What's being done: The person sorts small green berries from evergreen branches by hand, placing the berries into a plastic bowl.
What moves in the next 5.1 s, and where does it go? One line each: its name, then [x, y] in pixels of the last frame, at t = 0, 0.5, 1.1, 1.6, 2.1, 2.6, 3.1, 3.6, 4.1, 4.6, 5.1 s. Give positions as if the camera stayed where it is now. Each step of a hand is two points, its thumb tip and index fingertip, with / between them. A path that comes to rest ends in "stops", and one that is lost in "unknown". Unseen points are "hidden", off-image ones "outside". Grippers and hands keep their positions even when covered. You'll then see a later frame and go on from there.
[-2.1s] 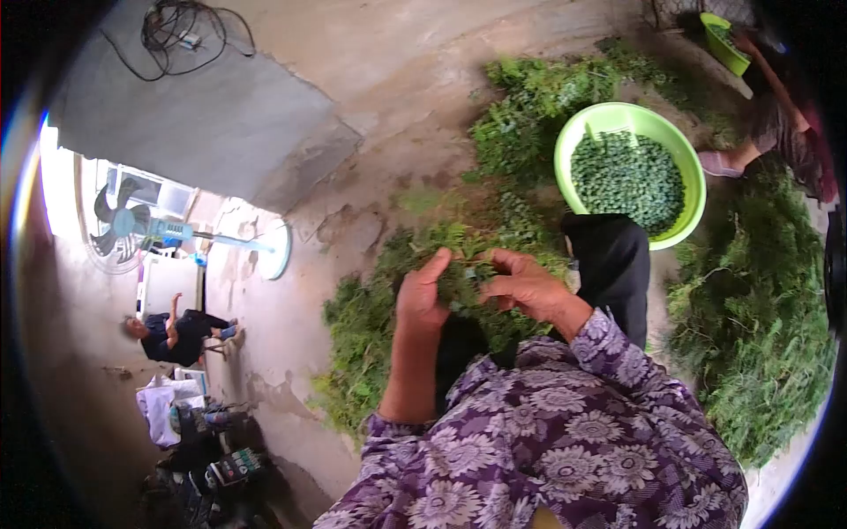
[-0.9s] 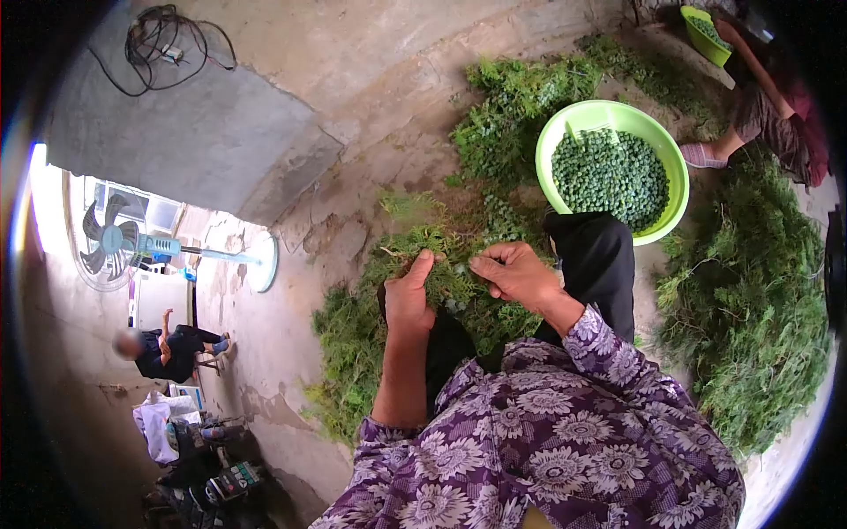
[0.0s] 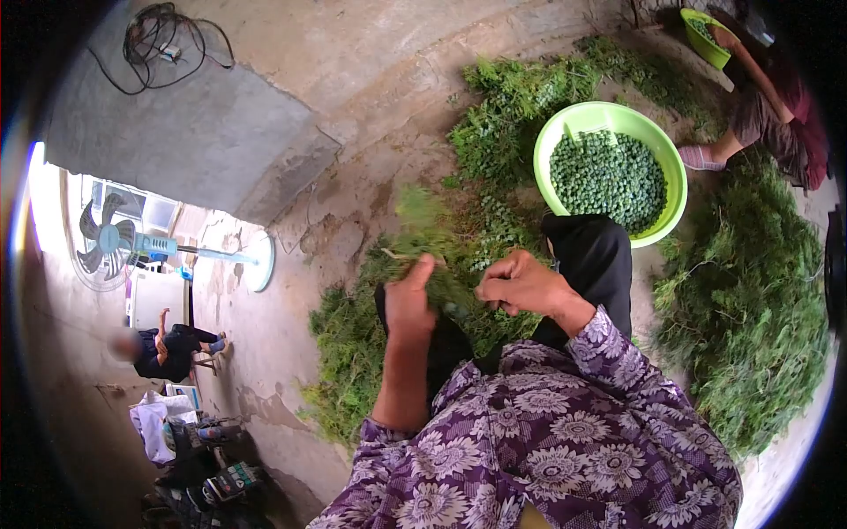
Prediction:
small evergreen branch: [431, 251] [421, 263] [442, 259] [442, 248] [436, 251] [436, 250] [423, 245] [296, 291] hidden hidden hidden
left hand: [426, 257]/[432, 259] [393, 256]/[412, 247] [423, 257]/[437, 246] [446, 260]/[437, 255] [425, 251]/[431, 247] [433, 256]/[433, 246] [422, 251]/[411, 241] [279, 288]/[289, 286] [307, 273]/[312, 273] [353, 217]/[355, 214] [428, 251]/[431, 240]
right hand: [482, 293]/[484, 300] [621, 151]/[631, 131] [475, 278]/[472, 270] [471, 290]/[473, 290] [487, 278]/[476, 261] [482, 285]/[473, 262] [489, 297]/[486, 291] [642, 119]/[631, 117] [585, 153]/[583, 160] [489, 209]/[492, 214] [449, 223]/[453, 225]

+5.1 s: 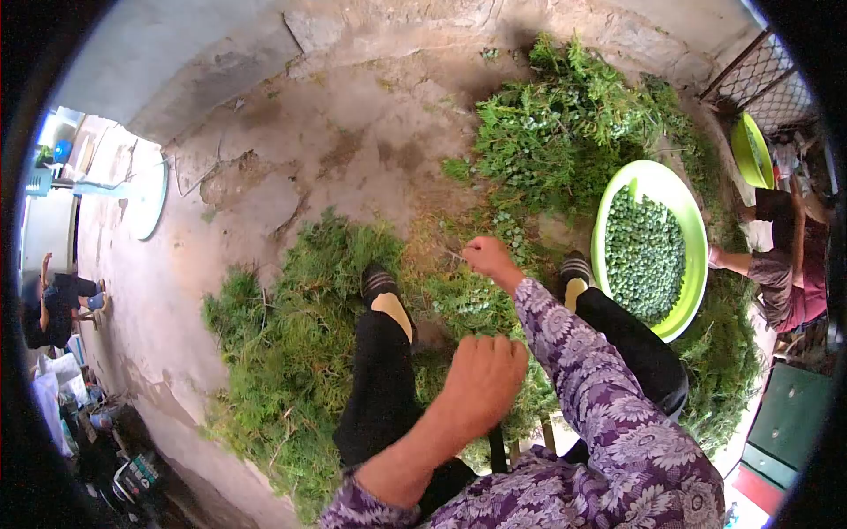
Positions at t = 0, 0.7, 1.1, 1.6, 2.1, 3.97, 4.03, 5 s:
tiny evergreen sprig: [458, 169] [458, 169] [458, 169] [458, 169] [458, 169] hidden hidden [446, 152]
left hand: [506, 373]/[511, 351] [509, 363]/[519, 314] [524, 372]/[535, 325] [484, 336]/[460, 293] [503, 359]/[497, 321] unknown
right hand: [466, 252]/[469, 255] [442, 221]/[445, 221] [458, 224]/[452, 219] [499, 334]/[477, 319] [463, 217]/[463, 216] unknown

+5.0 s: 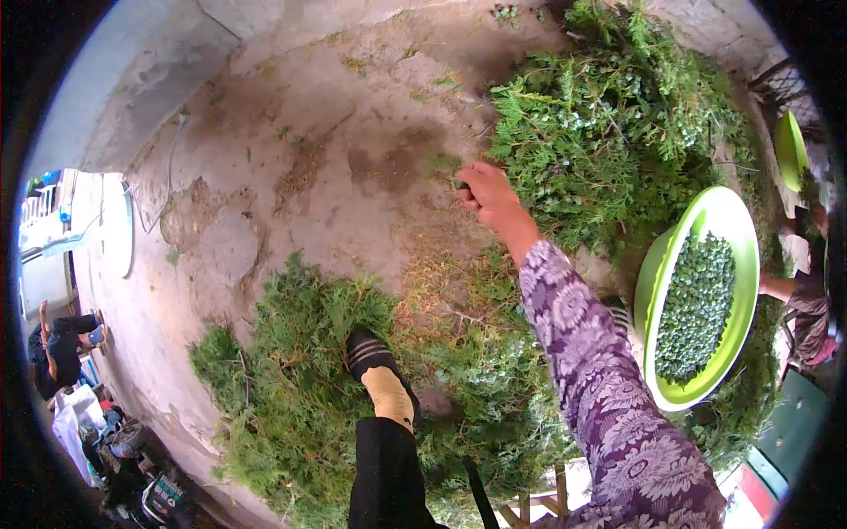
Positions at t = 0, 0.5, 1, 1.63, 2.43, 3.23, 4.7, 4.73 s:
tiny evergreen sprig: [447, 168] [526, 446] hidden hidden hidden hidden hidden hidden
forked evergreen branch with berries: [495, 346] hidden hidden hidden [500, 367] [695, 477] [653, 408] [654, 405]
left hand: outside/[507, 496] outside outside outside/[489, 524] outside/[396, 523] outside outside outside
right hand: [461, 176]/[459, 175] [552, 498]/[539, 487] [636, 520]/[641, 506] [703, 362]/[699, 362] [513, 358]/[514, 353] outside/[713, 518] [745, 443]/[740, 427] [750, 440]/[746, 422]

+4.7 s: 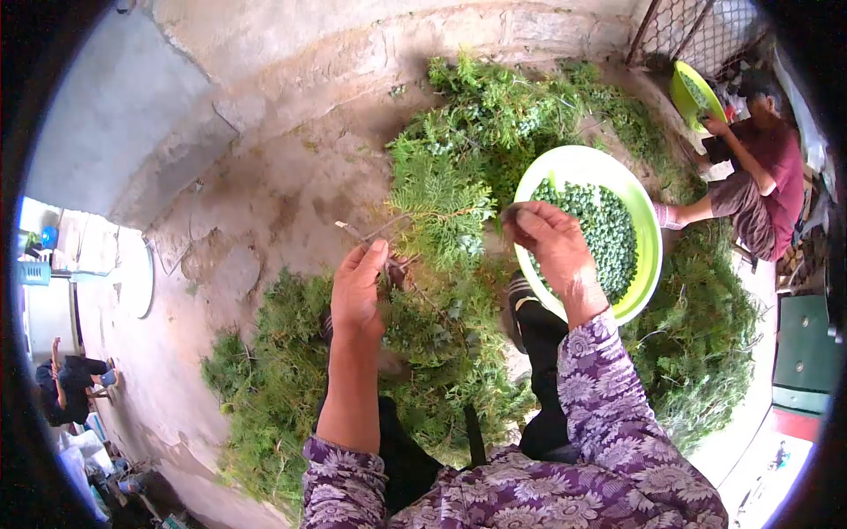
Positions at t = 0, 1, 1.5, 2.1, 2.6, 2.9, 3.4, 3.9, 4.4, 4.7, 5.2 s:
forked evergreen branch with berries: [437, 225] [453, 234] [457, 253] [434, 266] [410, 267] [402, 256] [406, 255] [403, 252] [397, 257] [395, 261] [386, 258]
handful of green berries: hidden hidden hidden [466, 263] [454, 278] hidden hidden hidden [433, 298] [438, 303] [447, 308]
left hand: [379, 240]/[388, 244] [410, 236]/[406, 232] [447, 254]/[442, 257] [437, 249]/[468, 261] [406, 246]/[419, 247] [397, 246]/[410, 244] [381, 242]/[403, 237] [374, 242]/[393, 233] [384, 244]/[392, 250] [388, 245]/[398, 251] [377, 241]/[389, 245]
right hand: [520, 216]/[510, 210] [499, 244]/[501, 227] [484, 254]/[486, 235] [458, 286]/[456, 267] [452, 266]/[445, 265] [444, 271]/[446, 273] [414, 292]/[438, 260] [418, 275]/[431, 263] [436, 289]/[430, 282] [442, 293]/[440, 286] [434, 291]/[430, 289]

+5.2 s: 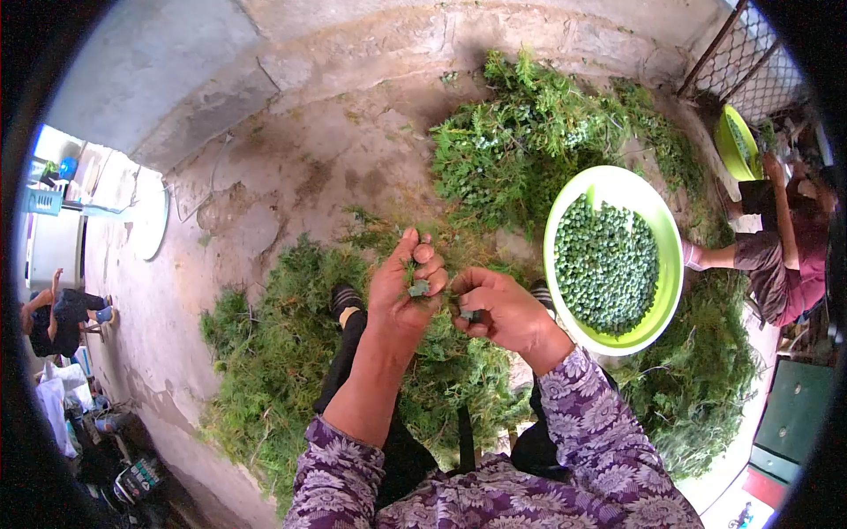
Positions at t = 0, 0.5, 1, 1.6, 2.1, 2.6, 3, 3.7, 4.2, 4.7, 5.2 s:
forked evergreen branch with berries: [416, 251] [424, 254] [432, 253] [431, 255] [435, 244] [432, 246] [431, 249] [444, 246] [443, 211] [485, 195] [450, 202]
handful of green berries: [468, 315] [469, 292] [479, 290] [476, 326] [473, 357] hidden hidden hidden hidden hidden hidden
left hand: [409, 232]/[421, 238] [424, 235]/[432, 246] [437, 238]/[441, 249] [440, 240]/[439, 249] [439, 237]/[440, 254] [425, 258]/[426, 280] [426, 279]/[432, 292] [451, 287]/[456, 302] [422, 245]/[448, 256] [465, 249]/[468, 239] [394, 229]/[416, 237]
right hand: [459, 296]/[455, 292] [446, 303]/[448, 281] [457, 300]/[466, 274] [460, 303]/[469, 275] [460, 326]/[467, 335] [625, 241]/[637, 218] [482, 287]/[481, 245] [465, 291]/[462, 262] [472, 277]/[471, 259] [465, 275]/[463, 252] [544, 229]/[543, 217]

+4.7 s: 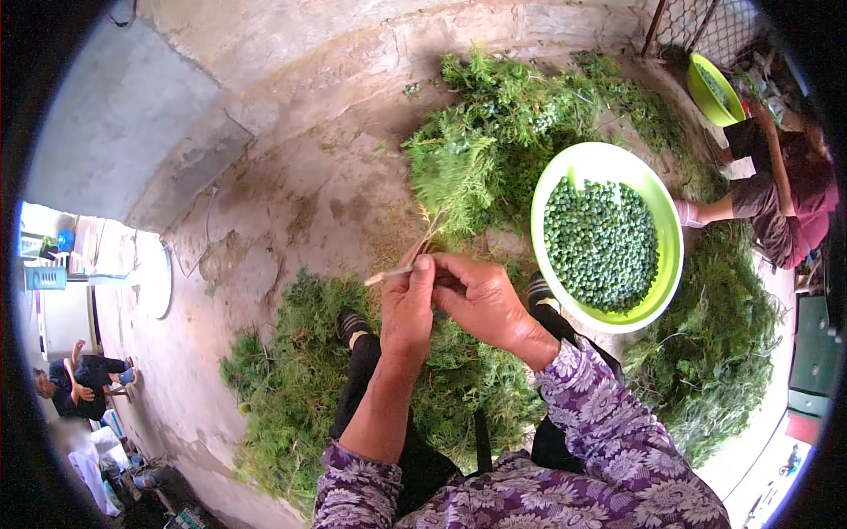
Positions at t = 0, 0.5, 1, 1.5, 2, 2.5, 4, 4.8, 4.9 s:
forked evergreen branch with berries: [442, 205] [413, 218] [412, 215] [417, 216] [417, 221] [411, 221] [424, 270] stops
handful of green berries: hidden hidden hidden [471, 227] [463, 248] [457, 248] [439, 292] stops
left hand: [431, 261]/[436, 250] [365, 254]/[388, 258] [373, 257]/[399, 251] [376, 257]/[401, 253] [380, 254]/[399, 253] [382, 253]/[401, 258] [408, 261]/[426, 261] [418, 270]/[437, 266] [421, 271]/[439, 268]
right hand: [436, 286]/[430, 264] [508, 225]/[507, 213] [474, 245]/[481, 218] [475, 245]/[478, 225] [465, 268]/[460, 248] [464, 262]/[458, 245] [448, 318]/[437, 287] [439, 316]/[435, 286] [439, 315]/[436, 286]

